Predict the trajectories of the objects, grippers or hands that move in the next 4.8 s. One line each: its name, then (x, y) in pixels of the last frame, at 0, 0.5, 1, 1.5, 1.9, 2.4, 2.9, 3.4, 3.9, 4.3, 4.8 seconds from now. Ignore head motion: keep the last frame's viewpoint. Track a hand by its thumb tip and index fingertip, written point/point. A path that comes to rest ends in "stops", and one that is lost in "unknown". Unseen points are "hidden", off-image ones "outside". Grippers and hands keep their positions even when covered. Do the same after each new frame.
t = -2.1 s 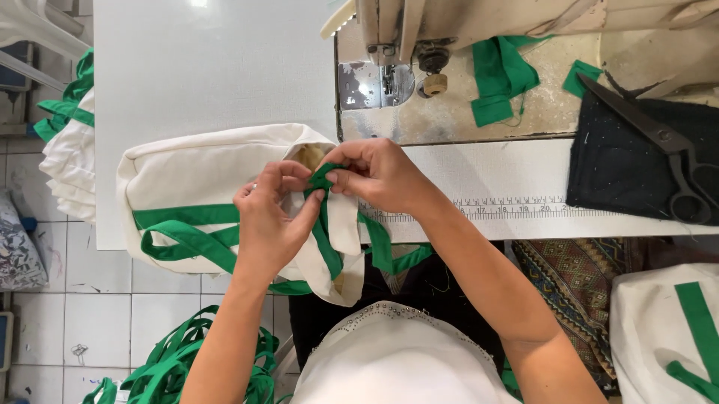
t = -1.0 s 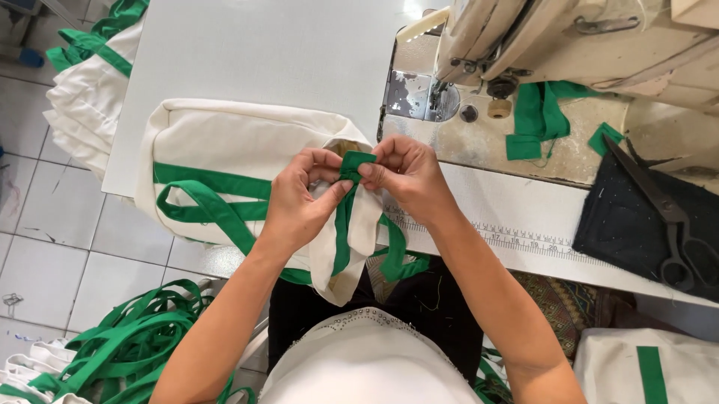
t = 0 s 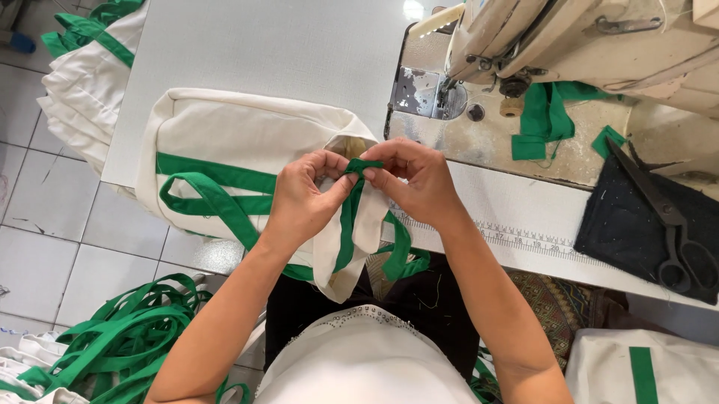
white tote bag with green straps: (256, 177) (256, 177) (256, 178) (256, 178) (257, 178) (259, 177) (259, 179) (257, 173) (238, 183) (274, 126) (275, 137)
small green fabric tab: (362, 166) (354, 171) (353, 172) (359, 172) (359, 171) (357, 171) (356, 171) (345, 174) (340, 133) (412, 170) (415, 163)
left hand: (355, 179)/(353, 173) (352, 176)/(353, 172) (351, 182)/(353, 173) (345, 172)/(351, 170) (346, 172)/(350, 172) (346, 170)/(347, 171) (345, 171)/(345, 172) (344, 174)/(340, 166) (335, 126)/(340, 117) (410, 162)/(413, 154) (407, 166)/(418, 149)
right hand: (362, 173)/(364, 156) (364, 178)/(357, 169) (358, 179)/(352, 168) (363, 186)/(362, 158) (366, 177)/(365, 163) (365, 176)/(363, 162) (362, 172)/(359, 162) (353, 171)/(338, 162) (342, 145)/(364, 123) (414, 187)/(423, 173) (427, 187)/(416, 178)

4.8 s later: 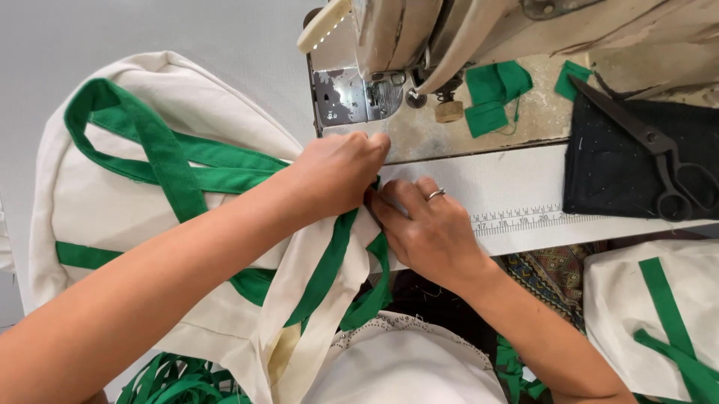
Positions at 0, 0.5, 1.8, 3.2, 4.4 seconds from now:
white tote bag with green straps: (197, 213) (202, 211) (204, 193) (224, 189) (222, 177)
small green fabric tab: (366, 182) (364, 178) (365, 163) (378, 121) (370, 117)
left hand: (362, 178)/(367, 155) (369, 237)/(366, 208) (366, 217)/(363, 169) (381, 175)/(372, 121) (375, 171)/(366, 116)
right hand: (387, 209)/(373, 201) (384, 211)/(371, 190) (384, 201)/(372, 177) (406, 165)/(382, 135) (433, 150)/(425, 130)

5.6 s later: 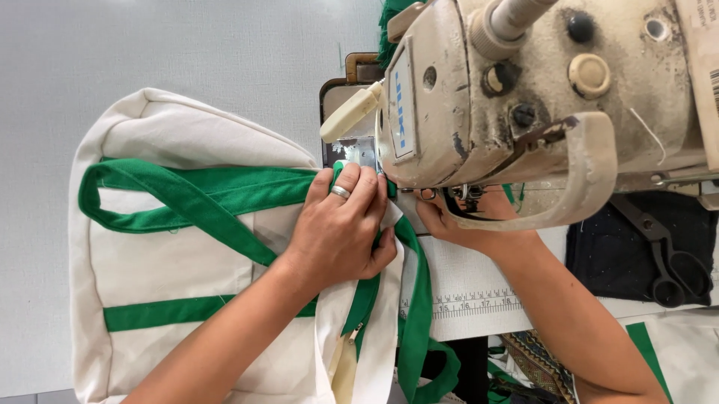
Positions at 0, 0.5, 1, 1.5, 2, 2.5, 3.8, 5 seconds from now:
white tote bag with green straps: (230, 247) (232, 246) (239, 250) (239, 248) (236, 248) (239, 249) (243, 254) (243, 243)
right hand: (443, 233)/(441, 217) (439, 220)/(440, 203) (434, 213)/(440, 193) (475, 165)/(440, 161) (422, 154)/(404, 132) (327, 115)/(330, 73) (682, 203)/(682, 195) (433, 200)/(411, 182)

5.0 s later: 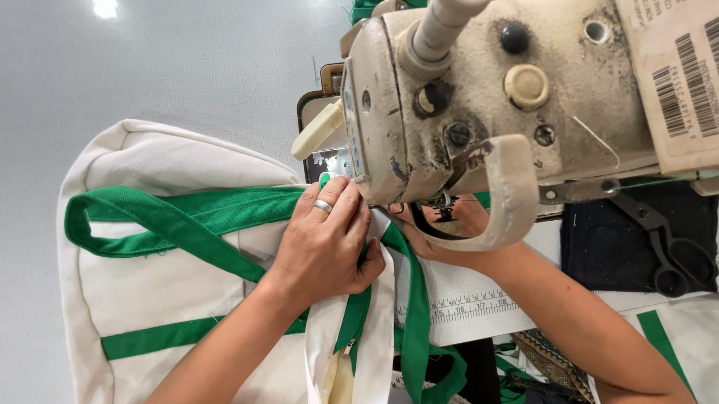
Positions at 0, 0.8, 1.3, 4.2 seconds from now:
white tote bag with green straps: (219, 269) (220, 266) (219, 255) (232, 329)
left hand: (375, 243)/(366, 200) (380, 239)/(365, 203) (375, 225)/(361, 189) (296, 191)/(310, 190)
right hand: (413, 210)/(388, 193) (433, 195)/(409, 177) (437, 224)/(436, 210) (661, 255)/(680, 227)

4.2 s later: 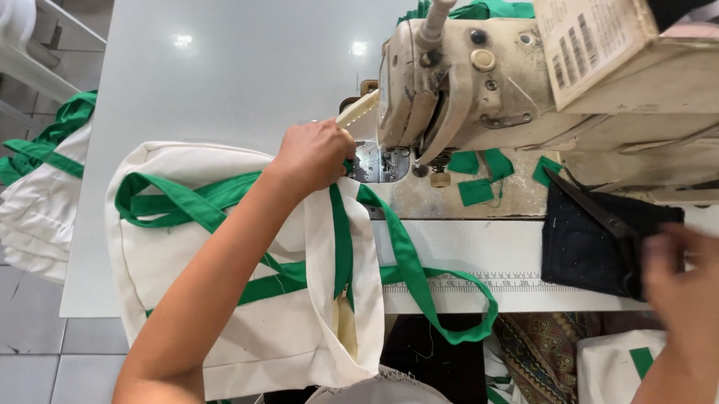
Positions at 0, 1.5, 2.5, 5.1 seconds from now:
white tote bag with green straps: (258, 264) (253, 267) (256, 263) outside
small green fabric tab: (347, 167) (331, 152) (337, 158) hidden
large black scissors: (616, 226) (412, 202) (387, 239) hidden
left hand: (328, 162)/(339, 163) (328, 125)/(329, 128) (333, 159)/(337, 156) outside
right hand: (629, 254)/(646, 231) (442, 256)/(442, 240) (434, 267)/(429, 295) outside/(271, 399)

